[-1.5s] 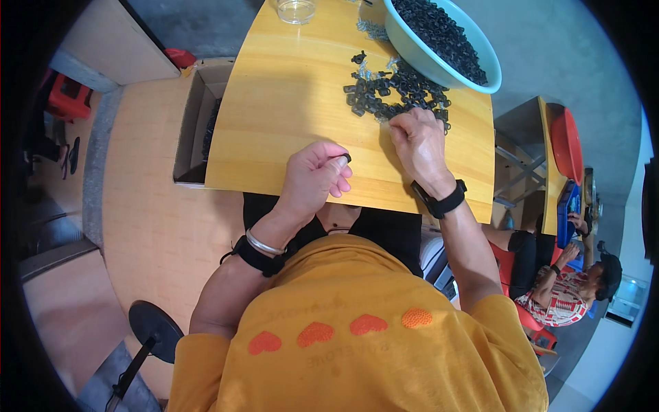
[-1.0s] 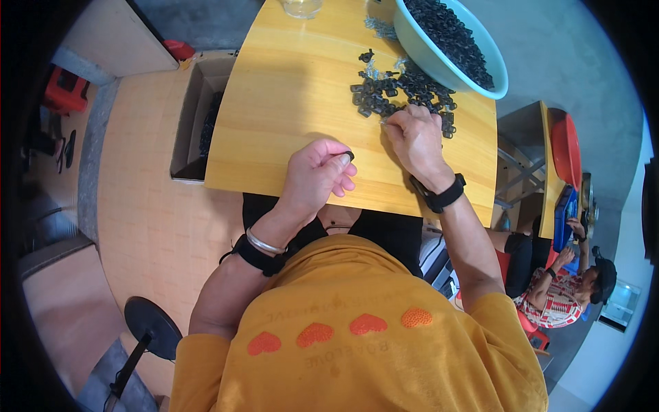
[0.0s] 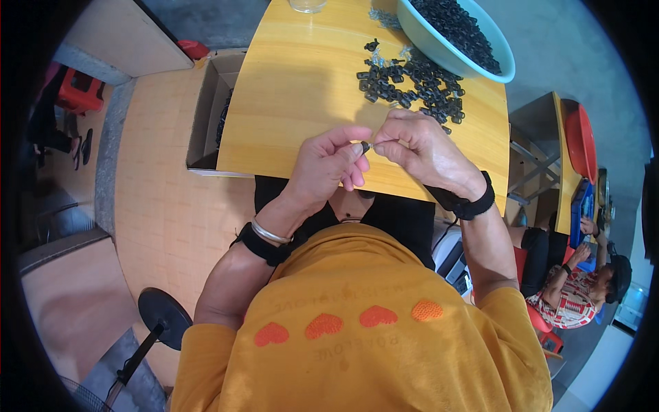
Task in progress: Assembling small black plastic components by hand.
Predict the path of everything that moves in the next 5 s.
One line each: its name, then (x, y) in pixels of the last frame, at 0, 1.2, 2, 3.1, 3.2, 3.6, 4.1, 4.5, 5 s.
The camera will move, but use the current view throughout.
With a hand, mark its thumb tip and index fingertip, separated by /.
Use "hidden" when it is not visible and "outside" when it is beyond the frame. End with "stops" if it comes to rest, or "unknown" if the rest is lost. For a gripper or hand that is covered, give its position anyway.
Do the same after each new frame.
black plastic cord-lock housing: (364, 147) (354, 141) (359, 138) (368, 134) (368, 135) (365, 135) (363, 138) (367, 136) (370, 137)
tiny metal spring: (372, 145) (360, 140) hidden hidden hidden hidden hidden hidden hidden
left hand: (359, 146)/(369, 138) (347, 131)/(351, 130) (348, 126)/(359, 137) (361, 135)/(367, 142) (360, 134)/(367, 141) (356, 136)/(365, 140) (357, 137)/(365, 142) (359, 136)/(368, 141) (365, 134)/(371, 140)
right hand: (383, 149)/(383, 146) (372, 142)/(373, 144) (368, 134)/(367, 137) (378, 125)/(374, 129) (378, 126)/(374, 130) (373, 130)/(371, 134) (373, 135)/(372, 135) (376, 140)/(373, 131) (379, 145)/(376, 132)

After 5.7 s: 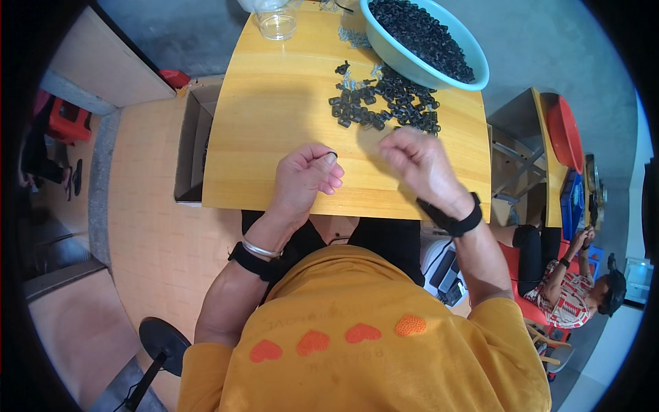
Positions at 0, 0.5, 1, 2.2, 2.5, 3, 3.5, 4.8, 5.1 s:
black plastic cord-lock housing: (333, 154) (331, 155) (334, 162) (331, 163) (332, 165) (328, 160) (323, 157) (348, 159) (345, 162)
right hand: (387, 155)/(387, 152) (379, 123)/(377, 115) (383, 118)/(362, 103) (374, 83)/(360, 72) (377, 92)/(359, 80) (430, 122)/(420, 112) (422, 122)/(416, 113) (367, 160)/(361, 157) (361, 166)/(358, 162)

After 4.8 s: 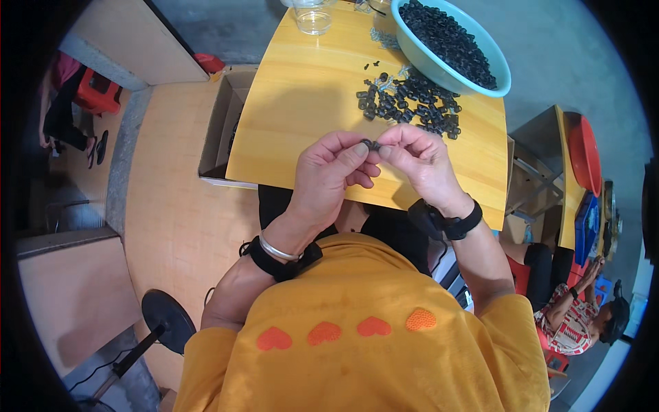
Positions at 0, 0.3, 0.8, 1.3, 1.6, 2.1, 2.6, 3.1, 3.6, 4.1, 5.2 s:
black plastic cord-lock housing: (367, 144) (364, 147) (371, 153) (372, 151) (370, 153) (367, 152) (362, 163) (359, 167) (247, 127) hidden hidden
small black plastic plunger: (376, 146) (372, 150) (381, 154) (376, 146) (374, 147) (370, 148) (363, 154) (360, 162) (247, 122) hidden hidden
left hand: (360, 146)/(368, 141) (359, 148)/(365, 143) (368, 156)/(373, 151) (368, 156)/(373, 151) (366, 157)/(371, 152) (364, 153)/(368, 153) (357, 155)/(363, 163) (355, 155)/(364, 165) (242, 121)/(246, 123) (214, 112)/(211, 111) (365, 167)/(370, 161)
right hand: (385, 148)/(380, 145) (379, 152)/(376, 149) (389, 158)/(383, 147) (383, 152)/(382, 144) (381, 153)/(379, 148) (378, 154)/(374, 152) (362, 174)/(370, 153) (359, 175)/(364, 159) (399, 146)/(399, 137) (407, 129)/(410, 126) (374, 168)/(375, 165)

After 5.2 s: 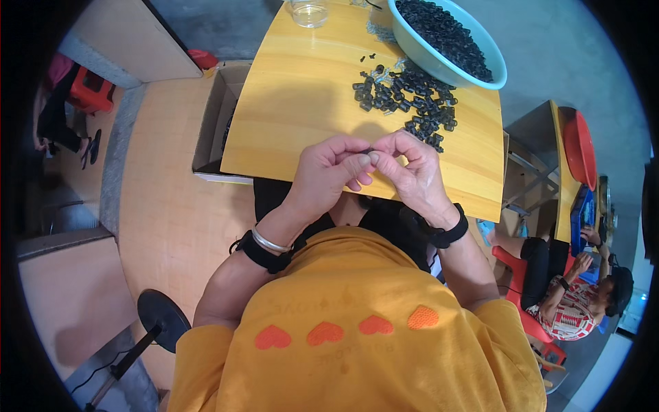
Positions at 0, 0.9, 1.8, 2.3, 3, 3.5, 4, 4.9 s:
black plastic cord-lock housing: (369, 152) (345, 142) (367, 153) (372, 151) (369, 156) (366, 148) (356, 143) (355, 142)
left hand: (365, 155)/(369, 150) (345, 147)/(349, 141) (368, 158)/(372, 153) (373, 154)/(376, 155) (369, 158)/(371, 160) (365, 150)/(367, 149) (355, 145)/(358, 146) (354, 144)/(356, 144)
right hand: (374, 157)/(375, 153) (392, 116)/(394, 119) (377, 152)/(375, 149) (385, 155)/(385, 148) (382, 175)/(381, 161) (439, 108)/(436, 104) (418, 115)/(408, 106) (406, 118)/(393, 105)

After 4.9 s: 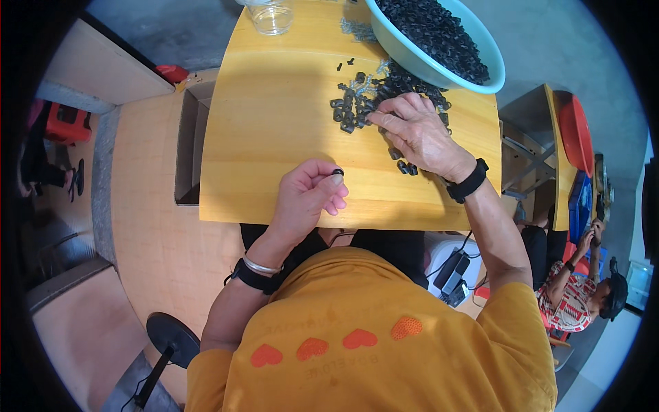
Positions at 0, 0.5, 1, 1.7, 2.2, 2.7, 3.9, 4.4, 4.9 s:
black plastic cord-lock housing: (338, 172) (338, 172) (339, 172) (351, 175) (349, 184) (359, 185) (354, 187) (351, 193) (349, 196)
small black plastic plunger: hidden hidden hidden (362, 180) (359, 186) (370, 175) (358, 180) (352, 184) (351, 189)
right hand: (393, 134)/(377, 122) (388, 133)/(370, 119) (396, 119)/(391, 114) (367, 188)/(370, 180) (362, 193)/(360, 185) (376, 180)/(370, 172) (363, 195)/(364, 181) (351, 204)/(357, 182) (351, 207)/(356, 187)

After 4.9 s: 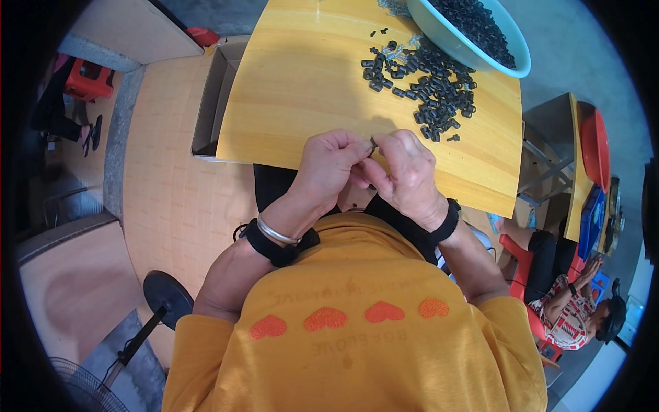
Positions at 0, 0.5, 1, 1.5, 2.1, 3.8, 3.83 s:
right hand: (371, 161)/(379, 141) (368, 160)/(378, 139) (369, 166)/(376, 149) (372, 151)/(379, 135) (385, 144)/(379, 147) stops

